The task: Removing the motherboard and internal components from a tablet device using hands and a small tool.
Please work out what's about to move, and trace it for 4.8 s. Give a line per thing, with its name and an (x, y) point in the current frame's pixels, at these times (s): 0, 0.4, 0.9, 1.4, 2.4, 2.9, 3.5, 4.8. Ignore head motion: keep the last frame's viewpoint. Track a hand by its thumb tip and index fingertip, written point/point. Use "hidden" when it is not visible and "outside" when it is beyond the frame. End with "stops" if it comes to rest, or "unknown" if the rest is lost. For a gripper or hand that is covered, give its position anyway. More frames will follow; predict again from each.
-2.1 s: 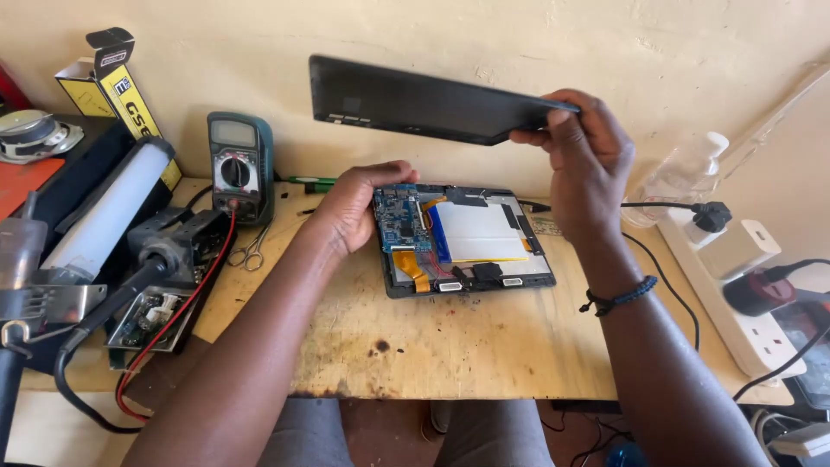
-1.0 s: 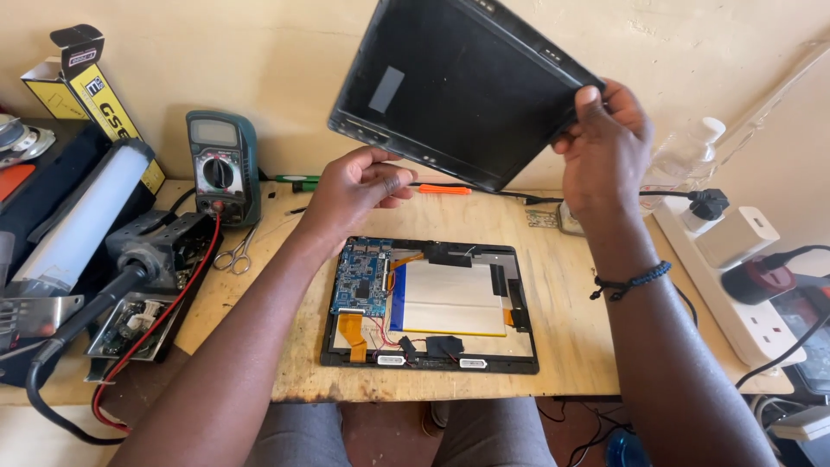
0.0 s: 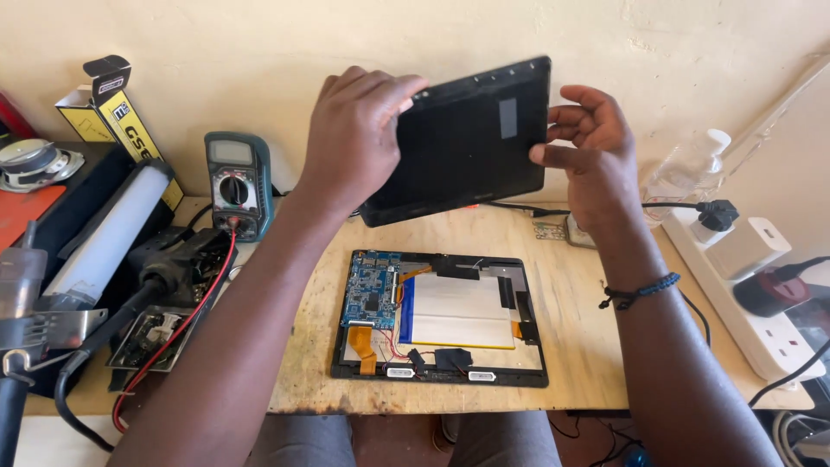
black tablet back cover: (454, 143) (469, 166) (457, 158) stops
opened tablet with exposed board and battery: (440, 317) (440, 317) (440, 317) (440, 317) (445, 292) (441, 279) (443, 272) (445, 269)
left hand: (382, 108)/(424, 81) (417, 120)/(417, 89) (373, 123)/(362, 147) (364, 190)/(357, 210) (350, 235)/(353, 240) (346, 227)/(354, 232) (353, 227)/(358, 224) (358, 229)/(364, 227)
right hand: (533, 155)/(565, 95) (533, 194)/(535, 184) (525, 187)/(525, 177) (530, 237)/(537, 238) (505, 220)/(504, 227) (497, 204)/(508, 223) (508, 199)/(505, 211) (474, 204)/(482, 209)

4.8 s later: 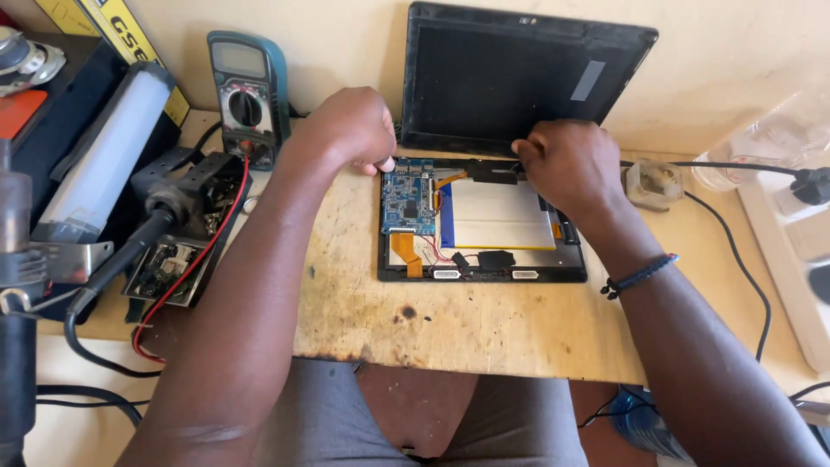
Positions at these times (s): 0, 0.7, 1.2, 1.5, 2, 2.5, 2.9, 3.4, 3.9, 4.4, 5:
left hand: (385, 166)/(392, 164) (386, 165)/(390, 162) (384, 164)/(393, 166) (387, 169)/(392, 163) (388, 168)/(394, 162) (386, 162)/(392, 161) (371, 165)/(387, 162) (376, 169)/(386, 164) (383, 154)/(388, 161) (372, 140)/(386, 152) (368, 131)/(382, 147)
right hand: (522, 146)/(530, 153) (511, 144)/(510, 150) (523, 146)/(528, 158) (537, 151)/(534, 159) (539, 153)/(530, 160) (563, 138)/(553, 148) (553, 139)/(551, 158) (545, 160)/(550, 183) (542, 173)/(545, 185) stops

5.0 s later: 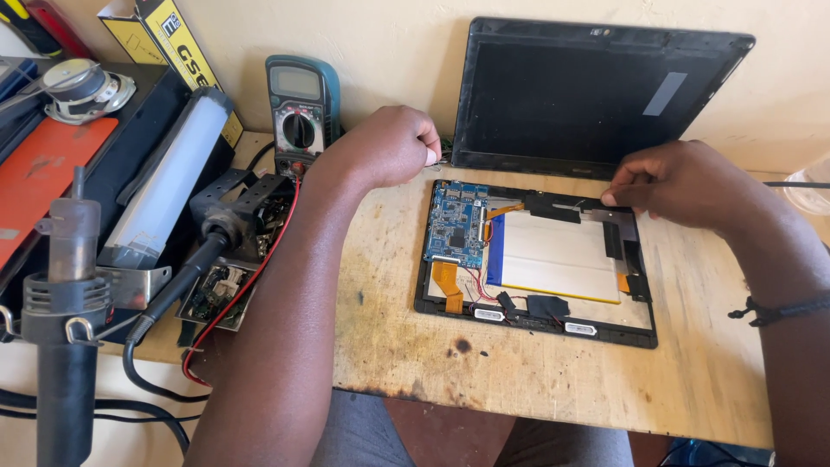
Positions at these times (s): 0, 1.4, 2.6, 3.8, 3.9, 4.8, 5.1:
left hand: (422, 151)/(436, 167) (469, 213)/(472, 201) (477, 274)/(491, 274) (514, 179)/(507, 184) (512, 153)/(501, 159) (481, 150)/(453, 163) (482, 154)/(454, 165)

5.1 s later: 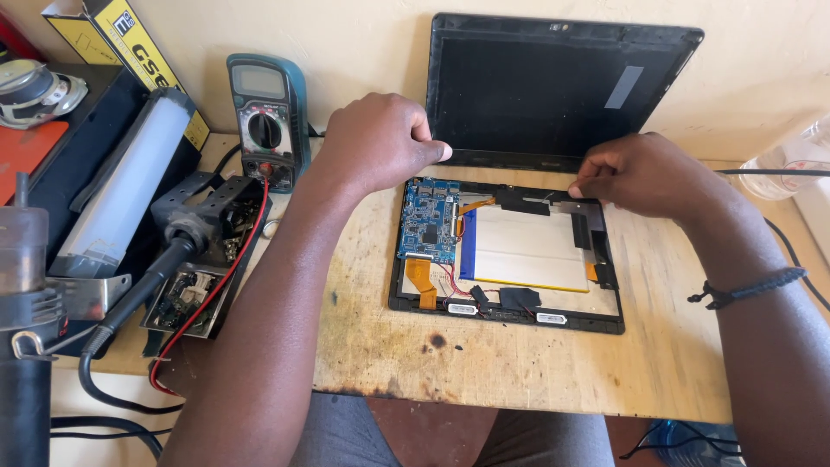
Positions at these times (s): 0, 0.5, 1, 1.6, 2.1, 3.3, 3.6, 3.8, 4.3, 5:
left hand: (449, 149)/(422, 161) (448, 149)/(423, 164) (507, 200)/(455, 193) (497, 215)/(467, 210) (467, 184)/(438, 186) (441, 182)/(435, 186) (440, 181)/(436, 187) (441, 181)/(437, 186) (440, 183)/(438, 186) (342, 176)/(363, 184)
right hand: (575, 186)/(581, 199) (574, 186)/(582, 199) (577, 185)/(585, 197) (577, 190)/(582, 194) (583, 187)/(581, 195) (469, 216)/(458, 218) (467, 221)/(459, 222) (464, 222)/(456, 223) (461, 208)/(454, 214) (543, 152)/(531, 151)

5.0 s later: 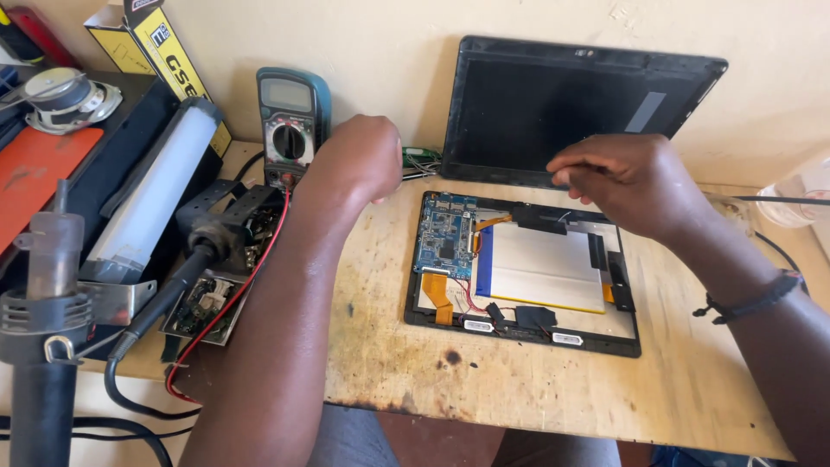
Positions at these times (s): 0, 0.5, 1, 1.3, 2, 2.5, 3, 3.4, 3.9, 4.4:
metal tweezers: (412, 175) (426, 108) (588, 161) (548, 176) (500, 233) (517, 231) (495, 227) (491, 234) stops
left hand: (364, 187)/(385, 195) (420, 101)/(432, 112) (505, 183)/(506, 188) (459, 208)/(467, 223) (489, 211)/(493, 207) (465, 224)/(474, 209) (465, 233)/(472, 211) stops
right hand: (566, 171)/(552, 170) (565, 169)/(552, 161) (544, 187)/(525, 174) (543, 188)/(521, 166) (506, 248)/(500, 226) (521, 223)/(498, 217) (493, 225)/(475, 217) (490, 230)/(479, 231) stops

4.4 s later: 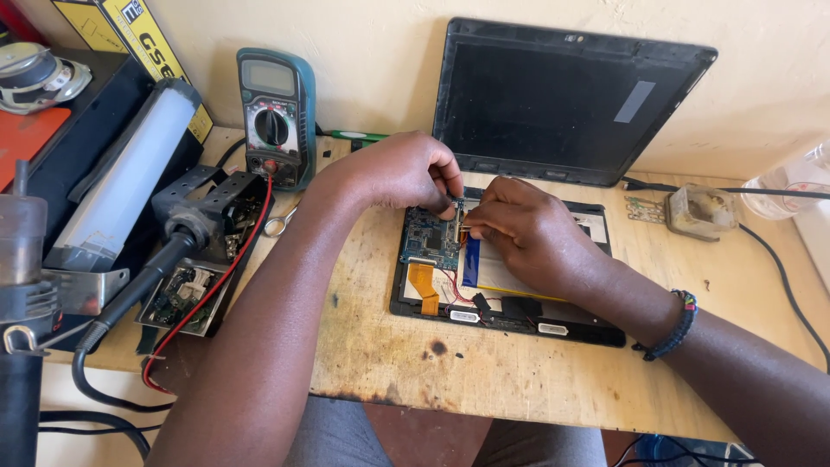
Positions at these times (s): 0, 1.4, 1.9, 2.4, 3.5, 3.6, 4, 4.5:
metal tweezers: (475, 226) (472, 221) (469, 218) (501, 212) (527, 182) (490, 197) (511, 195) (499, 197)
right hand: (480, 219)/(464, 222) (473, 218)/(465, 223) (464, 216)/(462, 221) (484, 217)/(477, 209) (500, 190)/(484, 193) (490, 199)/(477, 197) (488, 202)/(482, 209) (490, 198)/(486, 198)

